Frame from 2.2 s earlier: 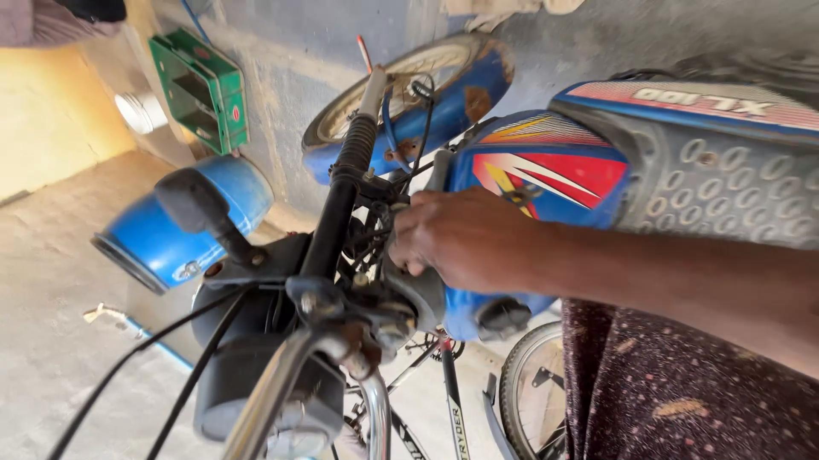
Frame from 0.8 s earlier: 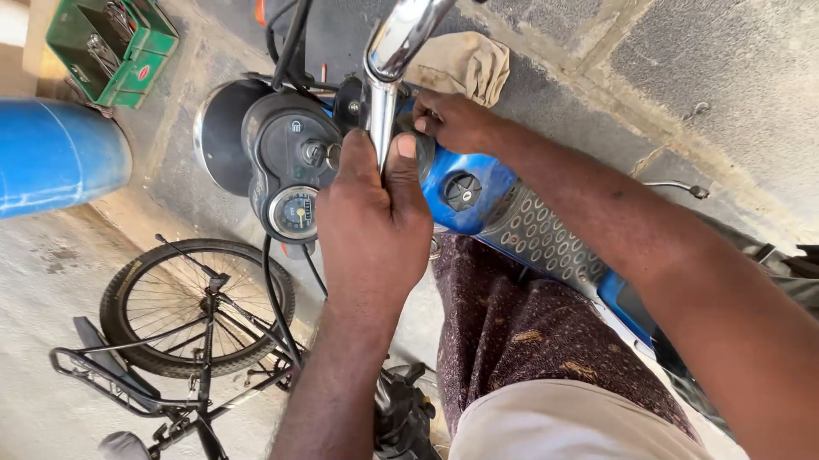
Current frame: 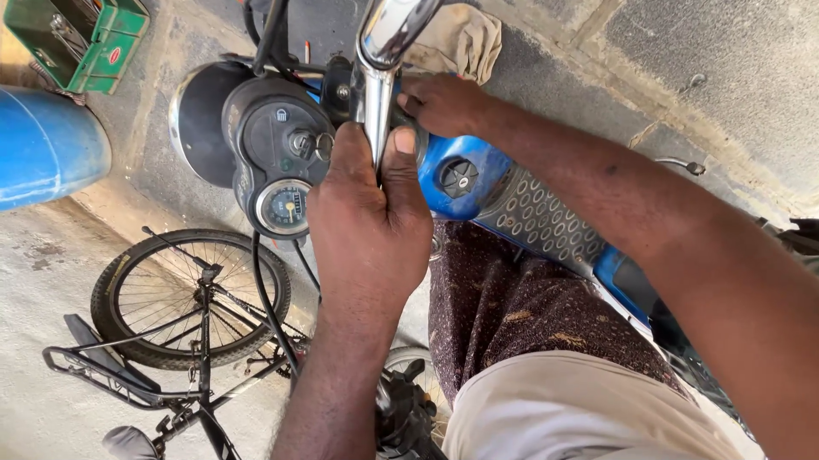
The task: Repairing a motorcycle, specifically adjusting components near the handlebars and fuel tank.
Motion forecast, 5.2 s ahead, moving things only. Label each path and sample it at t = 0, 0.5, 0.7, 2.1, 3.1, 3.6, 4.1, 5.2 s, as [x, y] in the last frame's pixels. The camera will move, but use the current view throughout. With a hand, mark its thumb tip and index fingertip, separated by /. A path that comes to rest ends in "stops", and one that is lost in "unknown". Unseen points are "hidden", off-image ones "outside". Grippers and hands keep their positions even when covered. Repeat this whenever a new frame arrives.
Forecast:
chrome motorcycle handlebar: [375, 192] [369, 186] [369, 187] [355, 192] [360, 200] stops
left hand: [403, 135]/[384, 174] [403, 131]/[393, 145] [404, 129]/[393, 143] [399, 115]/[387, 148] [399, 117]/[389, 148] [401, 121]/[392, 150] stops
right hand: [399, 100]/[399, 93] [393, 95]/[419, 114] [394, 94]/[420, 111] [415, 106]/[412, 95] [409, 105]/[408, 100] [407, 108]/[402, 102] [407, 106]/[405, 101] [400, 99]/[426, 112]

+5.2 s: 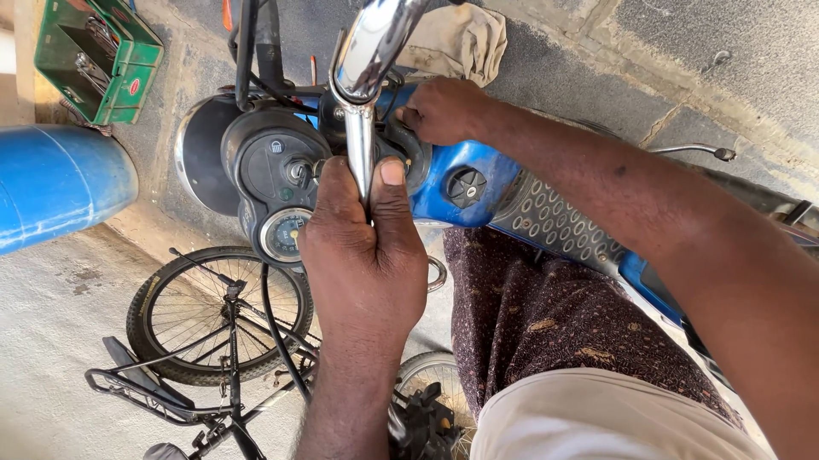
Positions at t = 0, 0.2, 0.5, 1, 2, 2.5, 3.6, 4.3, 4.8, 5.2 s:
right hand: [399, 116]/[426, 127] [398, 118]/[429, 131] [396, 118]/[422, 129] [392, 121]/[421, 133] [409, 127]/[407, 120] [411, 127]/[413, 120] [405, 128]/[409, 123] [397, 121]/[417, 128] [385, 123]/[392, 117] [402, 96]/[429, 114]

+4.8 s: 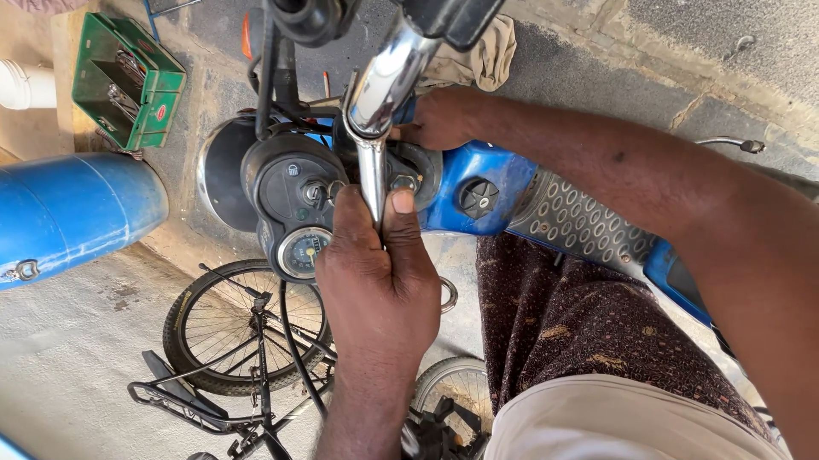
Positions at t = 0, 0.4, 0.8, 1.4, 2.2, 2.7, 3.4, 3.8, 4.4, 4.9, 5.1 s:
chrome motorcycle handlebar: [380, 248] [379, 248] [376, 248] [374, 249] [378, 245] [373, 246] [372, 247] [374, 247] [368, 250] [362, 257] [361, 259]
left hand: [399, 195]/[392, 226] [400, 192]/[391, 222] [396, 192]/[384, 224] [396, 193]/[387, 227] [397, 187]/[386, 222] [394, 189]/[386, 222] [394, 187]/[384, 218] [392, 188]/[383, 222] [385, 190]/[376, 225] [378, 197]/[369, 226] [382, 195]/[369, 232]
right hand: [391, 137]/[398, 130] [406, 110]/[434, 125] [416, 138]/[419, 129] [391, 124]/[426, 135] [417, 135]/[423, 129] [415, 121]/[424, 114] [407, 132]/[417, 133] [391, 112]/[429, 128] [412, 141]/[412, 132] [410, 123]/[426, 115] [481, 168]/[498, 179]

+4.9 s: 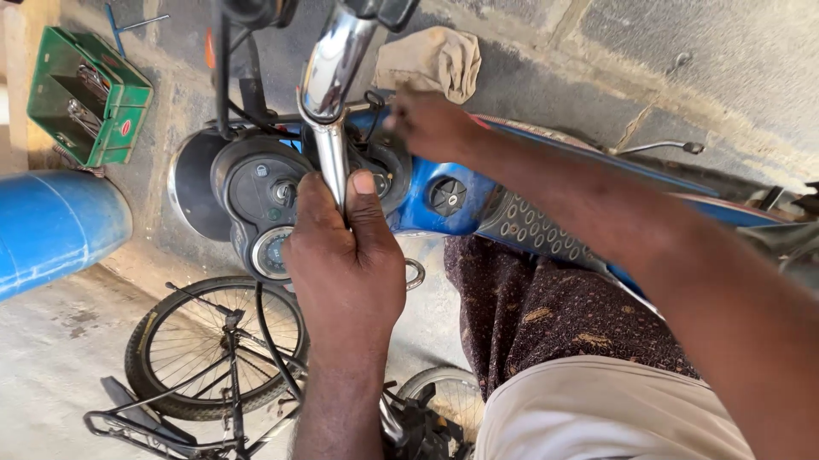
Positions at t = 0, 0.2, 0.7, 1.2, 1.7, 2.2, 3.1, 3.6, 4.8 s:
chrome motorcycle handlebar: [347, 235] [346, 237] [349, 252] [338, 274] [349, 266] [348, 259] [329, 251] [340, 256] [345, 248]
small metal wrench: hidden [513, 240] [497, 262] [435, 197] hidden hidden hidden [450, 152] hidden
left hand: [361, 176]/[353, 207] [365, 174]/[353, 212] [375, 187]/[365, 227] [370, 213]/[344, 207] [381, 208]/[338, 198] [371, 209]/[334, 202] [354, 200]/[319, 210] [361, 205]/[325, 210] [366, 205]/[336, 210]
right hand: [388, 124]/[404, 117] [458, 166]/[474, 176] [506, 282]/[498, 261] [434, 193]/[418, 174] [437, 196]/[418, 175] [386, 196]/[379, 165] [376, 105]/[383, 86] [438, 132]/[458, 144] [389, 125]/[382, 93]

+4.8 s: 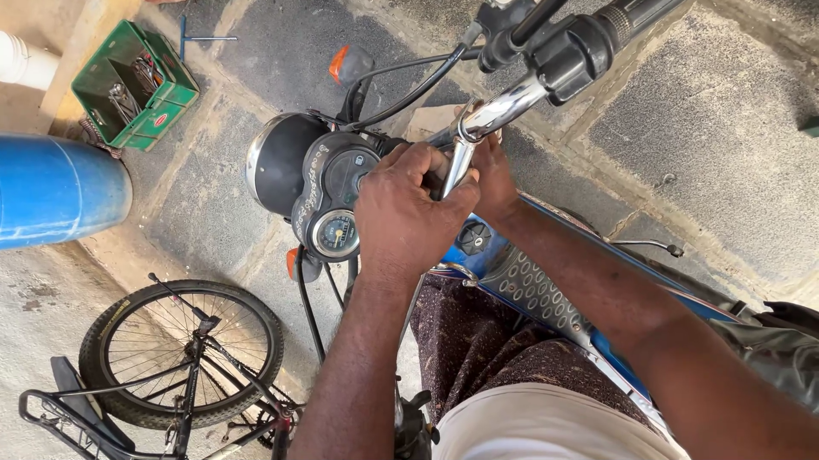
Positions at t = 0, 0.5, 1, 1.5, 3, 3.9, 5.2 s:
right hand: [458, 143]/[456, 119] [449, 149]/[438, 119] [447, 150]/[430, 119] [411, 130]/[404, 94] [489, 196]/[502, 198] [425, 158]/[422, 146] [461, 144]/[470, 145]

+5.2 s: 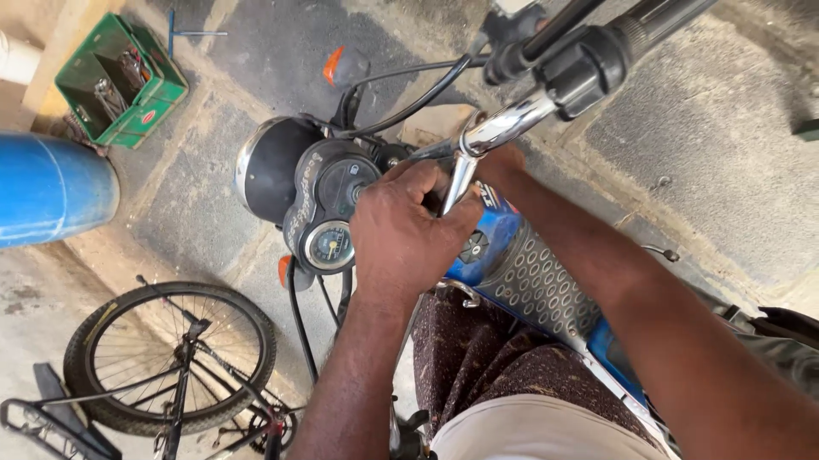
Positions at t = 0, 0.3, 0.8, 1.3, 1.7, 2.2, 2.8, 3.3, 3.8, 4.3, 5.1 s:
chrome motorcycle handlebar: [439, 230] [437, 236] [436, 240] [441, 243] [445, 244] [451, 239] [454, 238] [445, 237] [447, 239] [452, 237] [457, 237]
left hand: [472, 195]/[443, 199] [470, 201]/[448, 199] [469, 202]/[443, 207] [473, 206]/[449, 210] [477, 208]/[459, 203] [483, 204]/[459, 203] [487, 202]/[460, 205] [476, 202]/[456, 207] [481, 203]/[458, 203] [486, 205]/[460, 205] [493, 204]/[466, 202]
right hand: [456, 147]/[466, 147] [477, 196]/[491, 195] [479, 200]/[466, 183] [453, 198]/[440, 184] [445, 198]/[437, 189] [442, 201]/[432, 189] [446, 202]/[432, 188] [446, 196]/[439, 183] [445, 201]/[433, 185] [442, 200]/[436, 190] [445, 203]/[437, 194]

